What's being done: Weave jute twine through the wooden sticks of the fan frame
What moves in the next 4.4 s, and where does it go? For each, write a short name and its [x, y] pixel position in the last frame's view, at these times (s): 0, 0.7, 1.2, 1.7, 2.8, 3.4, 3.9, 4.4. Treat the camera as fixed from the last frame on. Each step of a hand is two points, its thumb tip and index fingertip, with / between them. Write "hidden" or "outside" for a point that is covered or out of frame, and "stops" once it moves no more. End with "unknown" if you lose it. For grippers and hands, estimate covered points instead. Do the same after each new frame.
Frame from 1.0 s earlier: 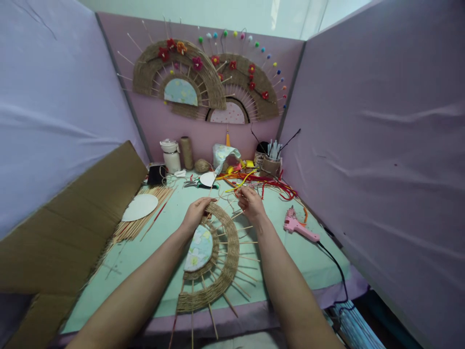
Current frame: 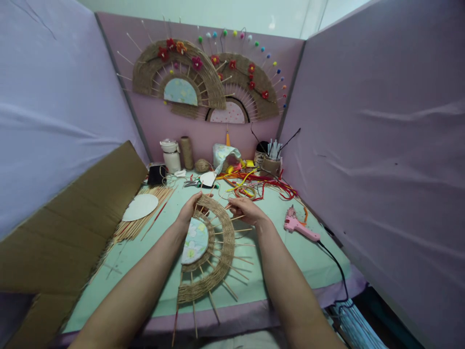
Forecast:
semicircular jute and stick fan frame: [209, 246] [207, 239] [201, 230] [199, 226] [197, 217] [195, 214] [199, 213] [201, 196]
left hand: [203, 193]/[211, 194] [205, 201]/[214, 192] [195, 195]/[202, 185] [189, 191]/[197, 182] [182, 188]/[187, 178] [178, 187]/[183, 177] [181, 188]/[188, 182] [198, 196]/[205, 190]
right hand: [228, 199]/[226, 208] [236, 188]/[228, 203] [245, 183]/[239, 193] [240, 184]/[231, 197] [241, 185]/[236, 195] [240, 184]/[231, 195] [226, 198]/[227, 204] [233, 189]/[230, 197]

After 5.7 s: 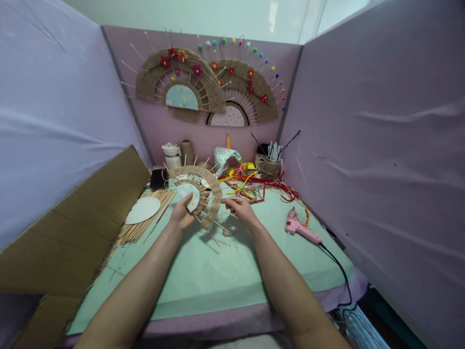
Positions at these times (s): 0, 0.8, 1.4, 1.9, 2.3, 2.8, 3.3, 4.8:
semicircular jute and stick fan frame: [198, 194] [188, 187] [179, 187] [178, 187] [178, 187] [178, 186] [180, 187] [174, 188]
strand of jute twine: [227, 207] [227, 198] [225, 200] [220, 210] [220, 213] [218, 212] [218, 211] [214, 210]
left hand: [194, 194]/[201, 188] [195, 194]/[202, 190] [183, 189]/[194, 185] [184, 188]/[194, 183] [183, 189]/[194, 184] [188, 189]/[198, 184] [204, 199]/[210, 193] [190, 192]/[192, 181]
right hand: [225, 199]/[222, 203] [232, 192]/[229, 199] [228, 196]/[224, 202] [219, 202]/[213, 210] [217, 206]/[211, 209] [214, 208]/[217, 220] [214, 209]/[213, 216] [213, 214]/[211, 218]

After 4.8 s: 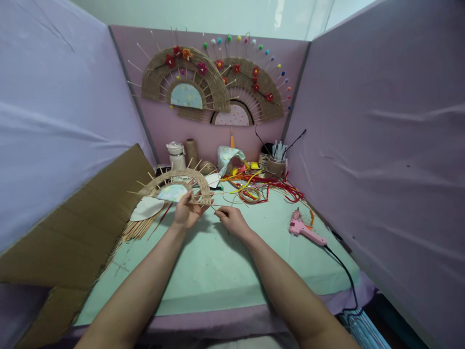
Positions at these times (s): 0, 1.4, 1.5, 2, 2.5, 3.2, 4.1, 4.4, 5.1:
semicircular jute and stick fan frame: [178, 186] [174, 183] [178, 184] [193, 189] [197, 191] [194, 190] [194, 193] [198, 196] [200, 193]
strand of jute twine: [217, 209] [223, 200] [224, 200] [226, 203] [225, 204] [227, 200] [226, 201] [227, 201] [230, 200]
left hand: [193, 191]/[196, 180] [194, 197]/[202, 186] [196, 198]/[205, 190] [203, 205]/[214, 199] [201, 207]/[217, 195] [195, 205]/[210, 192] [189, 210]/[206, 197] [191, 215]/[209, 201] [197, 215]/[210, 207]
right hand: [216, 213]/[214, 217] [229, 200]/[226, 200] [229, 198]/[228, 200] [228, 199]/[227, 202] [226, 201]/[227, 204] [233, 195]/[233, 196] [233, 195]/[234, 198] [231, 197]/[229, 199] [233, 196]/[234, 200]

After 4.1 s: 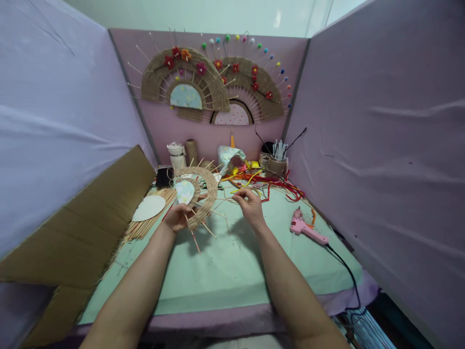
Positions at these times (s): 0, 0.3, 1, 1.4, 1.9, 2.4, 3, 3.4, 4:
semicircular jute and stick fan frame: [195, 193] [198, 196] [201, 193] [200, 190] [199, 192] [208, 199] [203, 195] [205, 199] [214, 212]
strand of jute twine: [227, 201] [227, 201] [230, 199] [230, 199] [231, 198] [234, 198] [233, 197] [238, 196] [240, 191]
left hand: [190, 210]/[206, 197] [192, 215]/[210, 201] [198, 215]/[210, 207] [193, 194]/[194, 199] [190, 192]/[190, 204] [197, 198]/[200, 207] [192, 194]/[191, 208] [194, 196]/[193, 208] [205, 214]/[207, 220]
right hand: [234, 195]/[234, 197] [231, 197]/[230, 199] [234, 195]/[234, 200] [235, 195]/[235, 198] [238, 192]/[239, 193] [234, 195]/[236, 195] [237, 193]/[242, 191] [246, 188]/[250, 188] [237, 192]/[239, 192]

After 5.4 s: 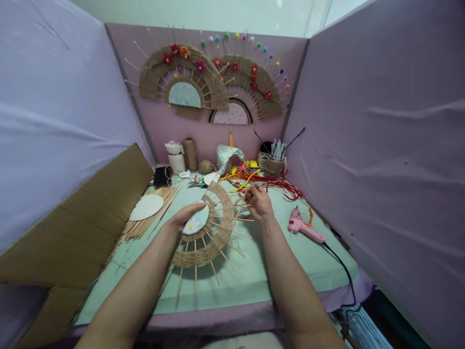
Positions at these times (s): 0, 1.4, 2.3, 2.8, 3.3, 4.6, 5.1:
semicircular jute and stick fan frame: [208, 225] [212, 247] [211, 261] [209, 262] [210, 268] [208, 274] [212, 265]
strand of jute twine: [240, 197] [223, 198] [226, 197] [232, 196] [228, 199] [227, 203] [230, 200]
left hand: [207, 206]/[213, 204] [214, 208]/[219, 206] [218, 218]/[231, 211] [217, 219]/[230, 212] [221, 224]/[235, 219] [228, 217]/[234, 217] [225, 210]/[226, 211]
right hand: [250, 186]/[253, 186] [221, 205]/[224, 203] [229, 197]/[233, 191] [238, 192]/[238, 191] [233, 196]/[235, 192] [227, 201]/[229, 200] [237, 189]/[234, 196]

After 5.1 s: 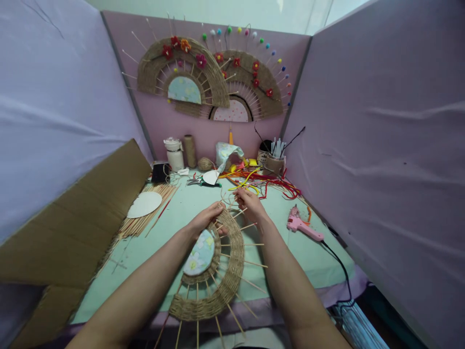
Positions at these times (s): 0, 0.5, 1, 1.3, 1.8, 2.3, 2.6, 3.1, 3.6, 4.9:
semicircular jute and stick fan frame: [212, 263] [214, 259] [215, 255] [214, 252] [215, 252] [214, 250] [212, 244] [211, 240] [210, 239] [204, 227]
left hand: [225, 208]/[226, 209] [221, 201]/[219, 203] [218, 199]/[221, 196] [214, 198]/[220, 194] [215, 197]/[220, 192] [212, 195]/[217, 191] [205, 191]/[210, 186] [201, 190]/[208, 186] [209, 201]/[212, 198] [195, 191]/[200, 182]
right hand: [238, 187]/[234, 193] [242, 183]/[229, 204] [242, 183]/[231, 200] [244, 182]/[236, 195] [247, 181]/[240, 192] [246, 183]/[239, 191] [246, 182]/[235, 192] [242, 183]/[227, 204] [237, 189]/[230, 201] [245, 183]/[236, 191]

